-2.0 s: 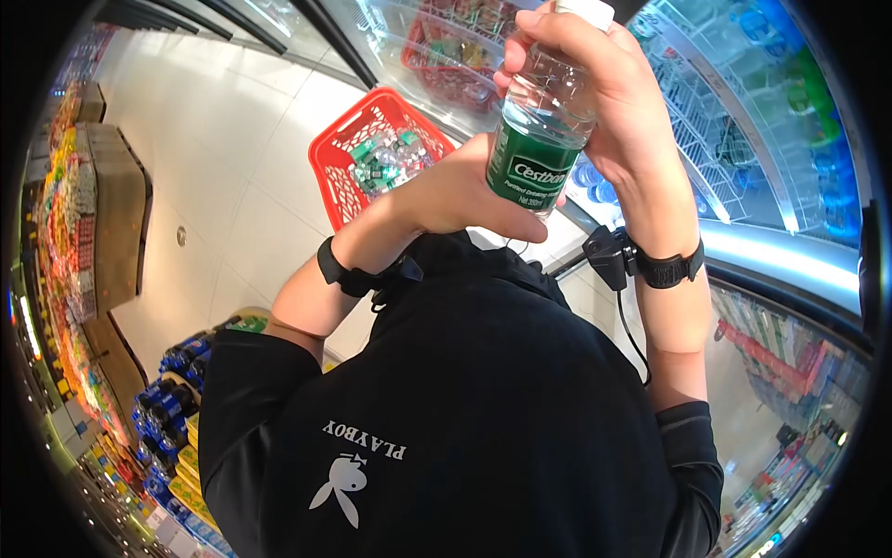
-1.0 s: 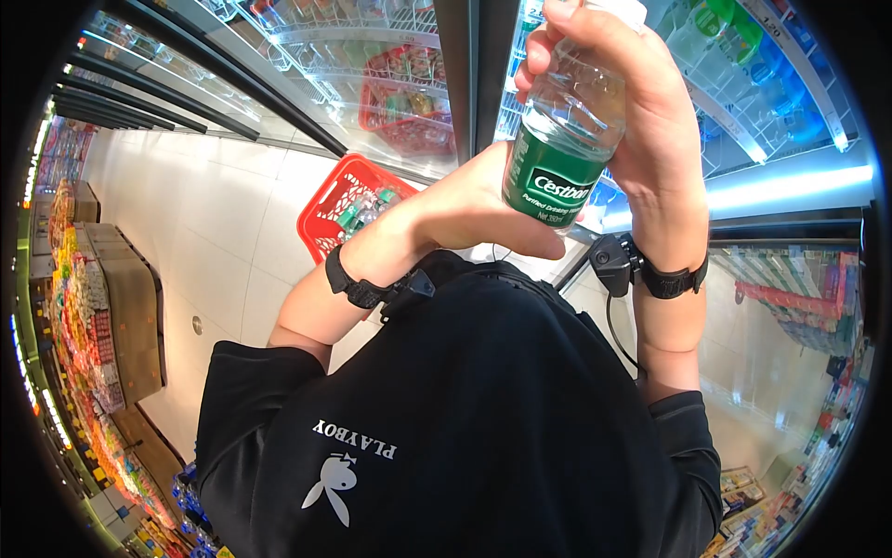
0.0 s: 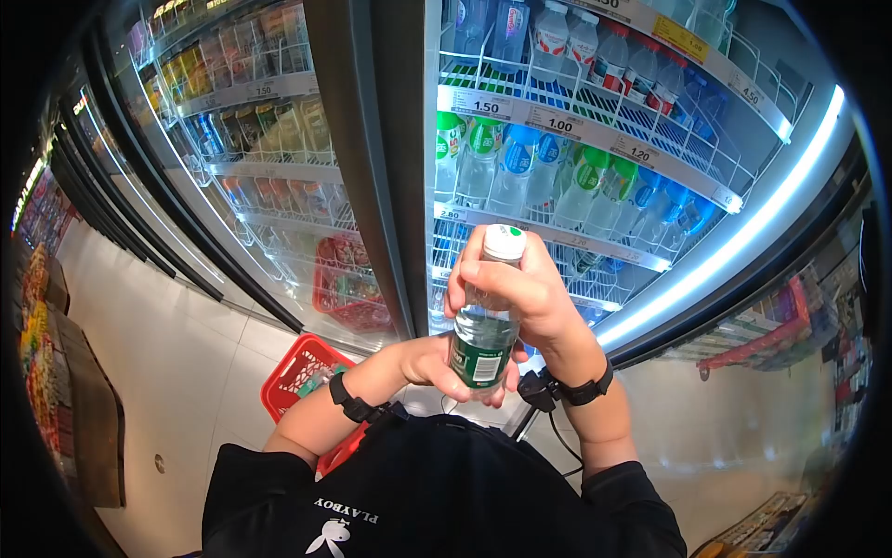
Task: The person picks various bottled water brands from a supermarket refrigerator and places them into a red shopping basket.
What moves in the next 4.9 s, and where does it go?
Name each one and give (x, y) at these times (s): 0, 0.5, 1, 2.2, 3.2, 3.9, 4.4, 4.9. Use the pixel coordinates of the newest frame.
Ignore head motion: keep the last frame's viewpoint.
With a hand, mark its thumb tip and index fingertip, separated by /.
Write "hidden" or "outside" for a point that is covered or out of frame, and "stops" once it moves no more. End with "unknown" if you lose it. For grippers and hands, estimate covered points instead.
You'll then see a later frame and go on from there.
small C'estbon water bottle with green label and white cap: (488, 314) (490, 299) (493, 318) (498, 298) outside outside outside outside
left hand: (462, 399)/(518, 361) (502, 359)/(497, 316) (502, 384)/(499, 352) (507, 346)/(500, 335) outside outside outside (512, 123)/outside
right hand: (468, 266)/(470, 276) (479, 246)/(477, 247) (480, 268)/(475, 274) (476, 251)/(479, 255) unknown

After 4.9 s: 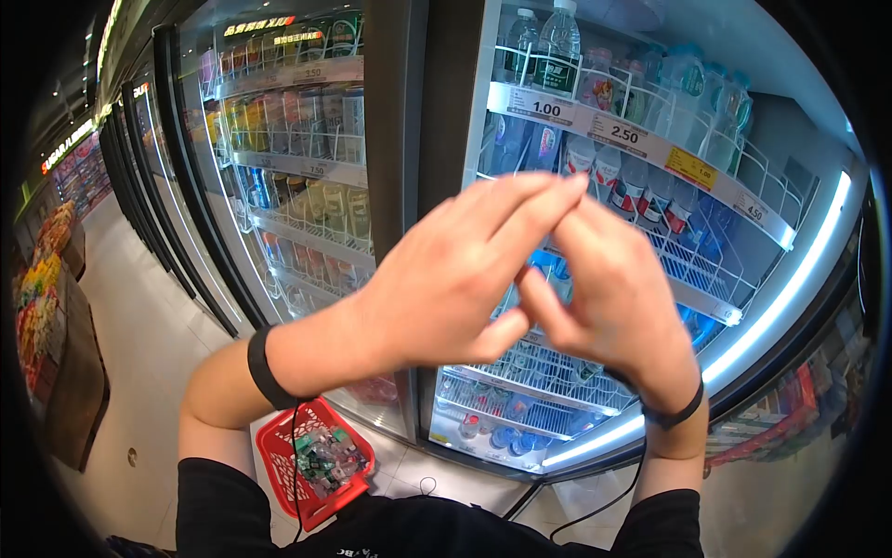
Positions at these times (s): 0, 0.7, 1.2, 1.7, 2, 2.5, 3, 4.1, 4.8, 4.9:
Nongfu Spring water bottle with green cap: hidden hidden (339, 473) (339, 473) (339, 473) (342, 473) (327, 457) (329, 392) (433, 422) (441, 426)
left hand: (516, 289)/(572, 188) (304, 465)/(297, 456) (292, 463)/(294, 470) (309, 467)/(308, 469) (318, 478)/(321, 487) (321, 474)/(324, 482) (311, 471)/(319, 477) (331, 403)/(353, 409) (441, 498)/(450, 460) (446, 497)/(455, 457)
right hand: (526, 265)/(541, 228) (378, 464)/(381, 461) (325, 444)/(329, 445) (348, 458)/(351, 461) (356, 459)/(360, 462) (356, 458)/(364, 464) (327, 437)/(332, 436) (302, 349)/(322, 335) (433, 326)/(437, 333) (453, 333)/(437, 332)

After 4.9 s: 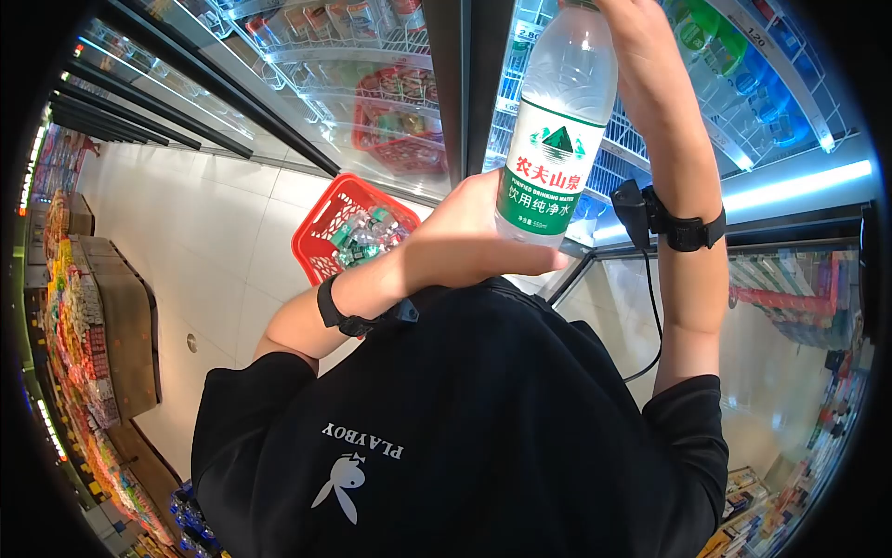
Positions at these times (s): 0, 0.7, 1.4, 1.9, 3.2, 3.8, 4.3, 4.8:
Nongfu Spring water bottle with green cap: (557, 123) (594, 143) (559, 151) (553, 93) (538, 78) (540, 66) stops
left hand: (558, 260)/(559, 193) (582, 243)/(578, 191) (545, 192)/(531, 146) (548, 125)/(525, 78) (532, 94)/(525, 69) (506, 199)/(512, 189) (490, 232)/(492, 225) (481, 227)/(482, 221)
right hand: outside (613, 69)/(585, 77) (557, 136)/(567, 112) (546, 87)/(560, 58) (527, 60)/(541, 55) (554, 181)/(561, 175) (572, 278)/(572, 282) (531, 242)/(537, 245)

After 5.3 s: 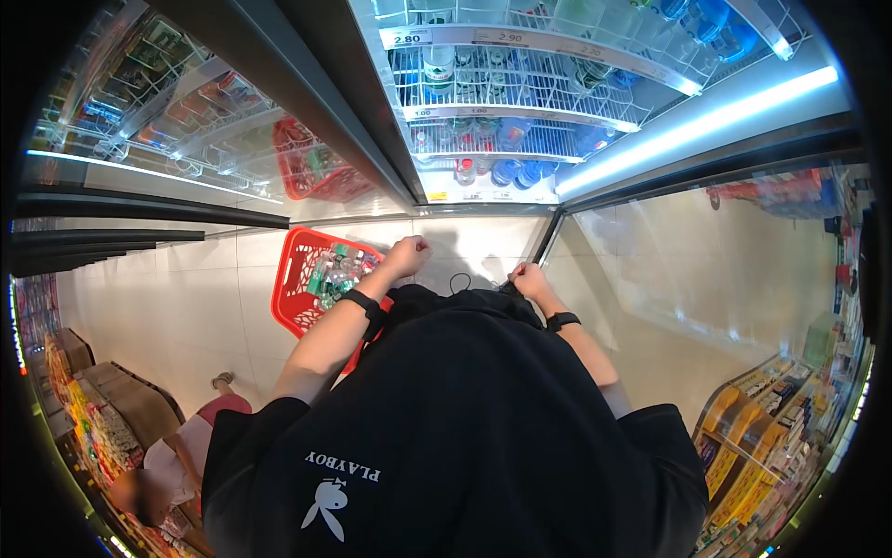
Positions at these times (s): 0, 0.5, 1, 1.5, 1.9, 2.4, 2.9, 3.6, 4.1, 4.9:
small C'estbon water bottle with green label and white cap: hidden hidden hidden hidden (370, 296) (370, 296) (370, 296) (370, 293) (313, 279) (260, 288)
left hand: (431, 248)/(426, 245) (425, 261)/(420, 257) (384, 266)/(383, 265) (328, 323)/(330, 325) (320, 334)/(324, 337) (338, 312)/(341, 314) (372, 310)/(373, 312) (361, 305)/(370, 311) (307, 301)/(322, 296) (310, 294)/(274, 253)
right hand: (509, 271)/(514, 273) (501, 268)/(506, 270) (492, 262)/(497, 263) (435, 255)/(440, 252) (350, 271)/(351, 269) (350, 277)/(356, 276) (369, 276)/(377, 273) (375, 276)/(379, 272) (304, 255)/(313, 251) (241, 226)/(260, 214)

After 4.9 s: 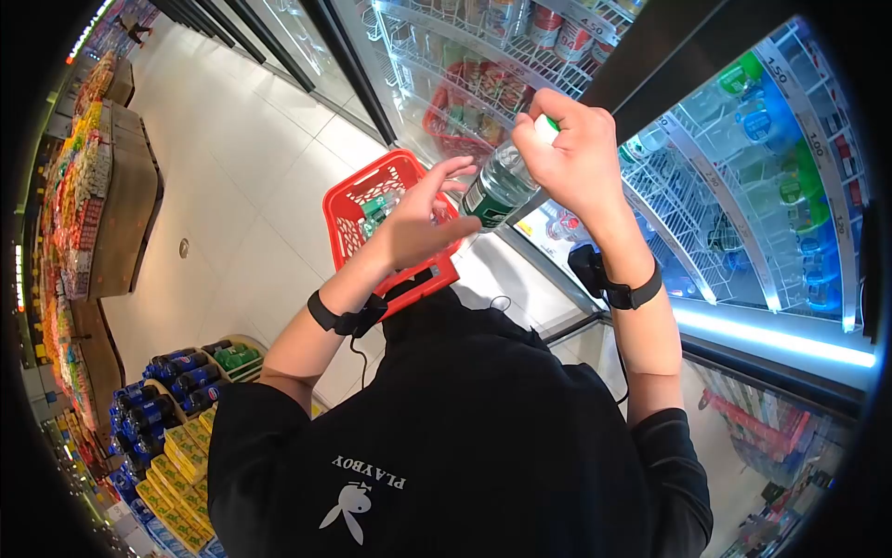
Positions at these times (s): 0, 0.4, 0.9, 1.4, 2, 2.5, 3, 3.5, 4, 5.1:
small C'estbon water bottle with green label and white cap: (507, 179) (622, 211) (703, 275) (722, 287) (841, 215) hidden hidden hidden hidden hidden
left hand: (477, 219)/(470, 159) (581, 279)/(586, 207) (642, 343)/(660, 276) (657, 352)/(674, 286) (768, 282)/(782, 212) unknown
right hand: (523, 119)/(541, 128) (645, 129)/(652, 150) (740, 194)/(714, 192) (756, 209)/(732, 205) (846, 199)/(834, 144) unknown

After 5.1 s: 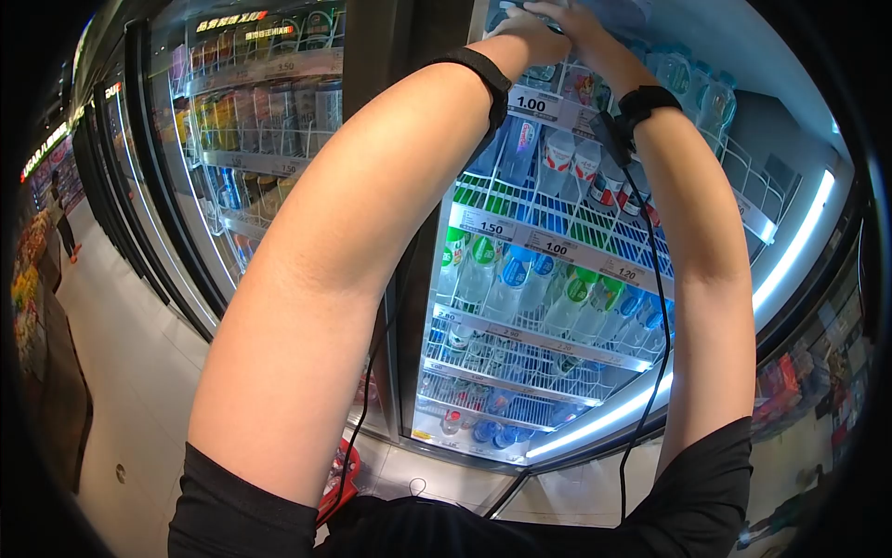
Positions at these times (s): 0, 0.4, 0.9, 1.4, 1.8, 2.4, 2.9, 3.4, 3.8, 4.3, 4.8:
small C'estbon water bottle with green label and white cap: hidden hidden hidden hidden hidden (306, 467) (306, 467) (306, 467) (308, 466) (310, 465) (299, 439)
left hand: (564, 45)/(522, 9) (564, 51)/(528, 29) (572, 63)/(525, 8) (467, 399)/(484, 332) (295, 476)/(292, 466) (281, 496)/(281, 497) (286, 477)/(284, 486) (291, 467)/(287, 469) (293, 461)/(290, 465) (290, 459)/(292, 468) (286, 442)/(295, 447)
right hand: (527, 21)/(521, 6) (535, 29)/(526, 22) (543, 25)/outside (525, 298)/(526, 269) (374, 457)/(374, 450) (309, 468)/(312, 464) (313, 457)/(317, 461) (317, 451)/(321, 456) (318, 461)/(324, 465) (320, 458)/(327, 463) (302, 435)/(309, 432)

